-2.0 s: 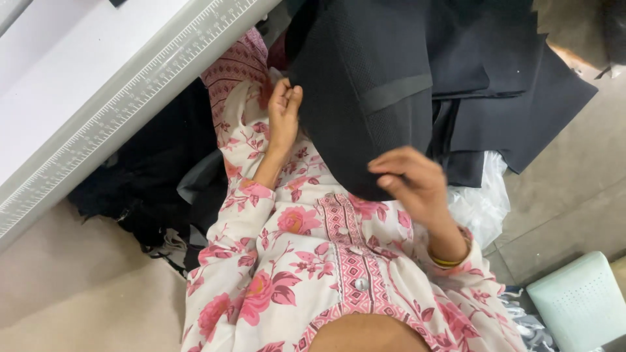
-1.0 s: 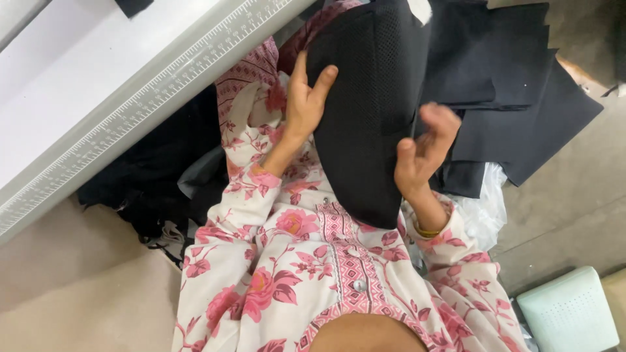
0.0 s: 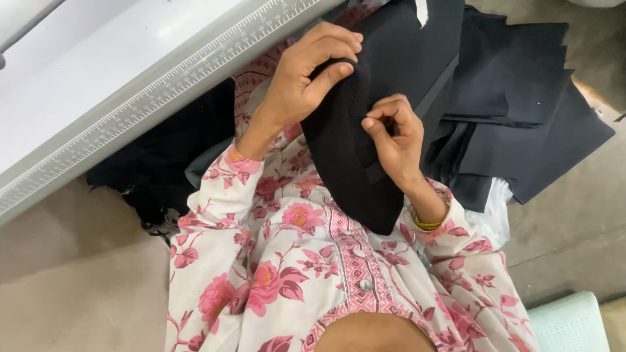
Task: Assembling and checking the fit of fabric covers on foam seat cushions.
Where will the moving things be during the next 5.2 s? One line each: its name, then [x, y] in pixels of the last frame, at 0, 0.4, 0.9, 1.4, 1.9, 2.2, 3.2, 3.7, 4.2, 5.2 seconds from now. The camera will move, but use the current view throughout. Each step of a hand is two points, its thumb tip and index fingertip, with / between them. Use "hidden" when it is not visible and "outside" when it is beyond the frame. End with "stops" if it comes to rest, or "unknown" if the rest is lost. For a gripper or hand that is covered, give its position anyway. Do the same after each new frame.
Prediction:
foam seat cushion with black mesh cover: [372, 112] [380, 118] [416, 142] [473, 126] [511, 216] [481, 236] [368, 187] [347, 176] [321, 176] [420, 69]
left hand: [352, 69]/[350, 61] [369, 86]/[364, 77] [458, 92]/[490, 64] [417, 71]/[392, 74] [540, 184]/[624, 79] [495, 202]/[552, 135] [412, 149]/[423, 126] [398, 150]/[426, 104] [401, 173]/[424, 135] [300, 114]/[316, 95]
right hand: [362, 120]/[372, 116] [459, 109]/[458, 102] [507, 91]/[514, 95] [619, 80]/[611, 88] outside outside [490, 108]/[465, 106] [428, 160]/[429, 119] [404, 99]/[421, 90] [489, 113]/[532, 74]

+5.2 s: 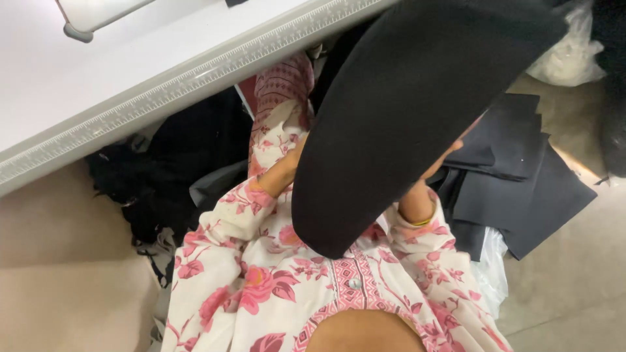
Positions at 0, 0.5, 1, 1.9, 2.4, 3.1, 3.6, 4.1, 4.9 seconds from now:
foam seat cushion with black mesh cover: [406, 108] [382, 115] [335, 91] [227, 165] [202, 137] [241, 119] [406, 116] [428, 103] [424, 71]
left hand: [304, 144]/[319, 131] [265, 108]/[321, 45] [305, 148]/[253, 60] [133, 218]/[133, 199] [140, 207]/[150, 191] [149, 203]/[140, 186] [285, 171]/[306, 108] [325, 220]/[331, 218] [380, 120]/[384, 106]
right hand: [461, 136]/[492, 107] [463, 132]/[536, 43] [379, 117]/[406, 54] [356, 226]/[349, 139] [288, 184]/[291, 148] [394, 114]/[403, 117] [616, 141]/[590, 134] [597, 78]/[600, 72] [452, 128]/[449, 125]

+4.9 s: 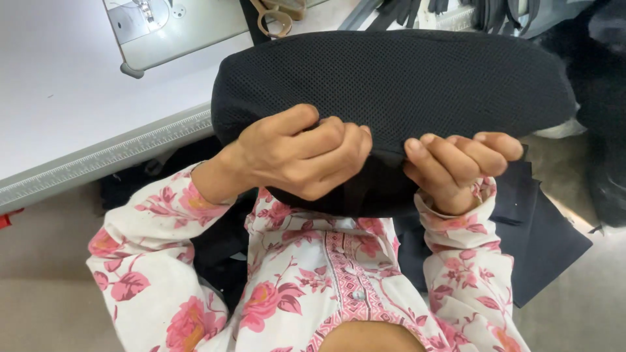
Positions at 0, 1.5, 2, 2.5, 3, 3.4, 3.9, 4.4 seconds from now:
foam seat cushion with black mesh cover: [386, 103] [379, 107] [341, 121] [302, 102] [155, 199] [84, 235] [9, 250] [79, 210]
left hand: [351, 137]/[353, 126] [246, 129]/[228, 142] [239, 183]/[227, 189] [257, 196]/[234, 173] [127, 292]/[128, 264] [73, 312]/[72, 289] outside unknown
right hand: [414, 151]/[410, 148] [400, 147]/[403, 153] [417, 115]/[458, 86] [420, 129]/[419, 91] [277, 104]/[260, 54] [103, 233]/[35, 187] [71, 190]/[14, 152] [129, 149]/[55, 79]

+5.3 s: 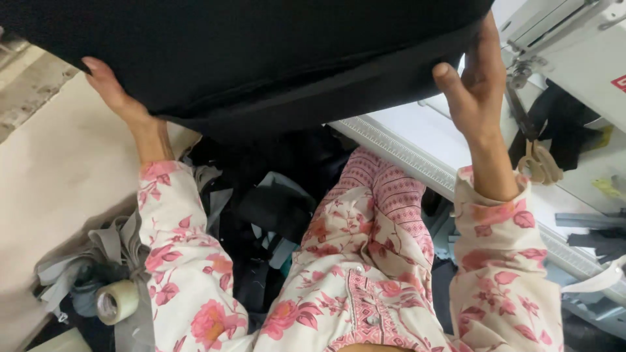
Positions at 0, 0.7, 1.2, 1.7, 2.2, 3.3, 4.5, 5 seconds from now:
foam seat cushion with black mesh cover: [274, 49] [324, 148] [355, 181] [343, 182] [436, 208] [460, 227] [437, 234] [445, 227]
left hand: [98, 66]/[101, 35] [189, 138]/[201, 128] [256, 140]/[258, 126] [238, 160]/[246, 156] [330, 218]/[332, 169] [406, 257]/[415, 233] [374, 216]/[388, 207] [419, 304]/[447, 295]
right hand: [428, 73]/[463, 14] [411, 196]/[436, 176] [439, 239]/[464, 234] [426, 245]/[437, 241] [511, 288]/[534, 294] [400, 259]/[422, 251] [484, 298]/[505, 294] [475, 292]/[490, 289]

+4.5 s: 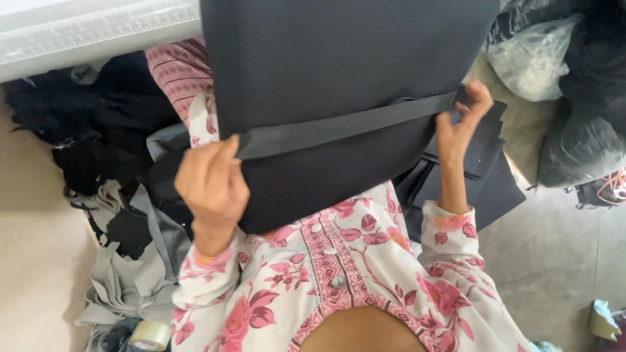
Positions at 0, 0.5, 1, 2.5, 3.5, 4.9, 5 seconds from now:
foam seat cushion with black mesh cover: [337, 98] [339, 82] [326, 76] [295, 124] [289, 167] [296, 130] [291, 128]
left hand: [235, 155]/[233, 139] [363, 188]/[384, 160] [347, 174]/[351, 152] [284, 207]/[279, 200] [296, 251]/[284, 191] [306, 110]/[264, 46] [296, 93]/[254, 29]
right hand: [446, 107]/[465, 89] [421, 123]/[428, 115] [413, 281]/[407, 265] [427, 213]/[424, 162] [445, 251]/[391, 163] outside outside

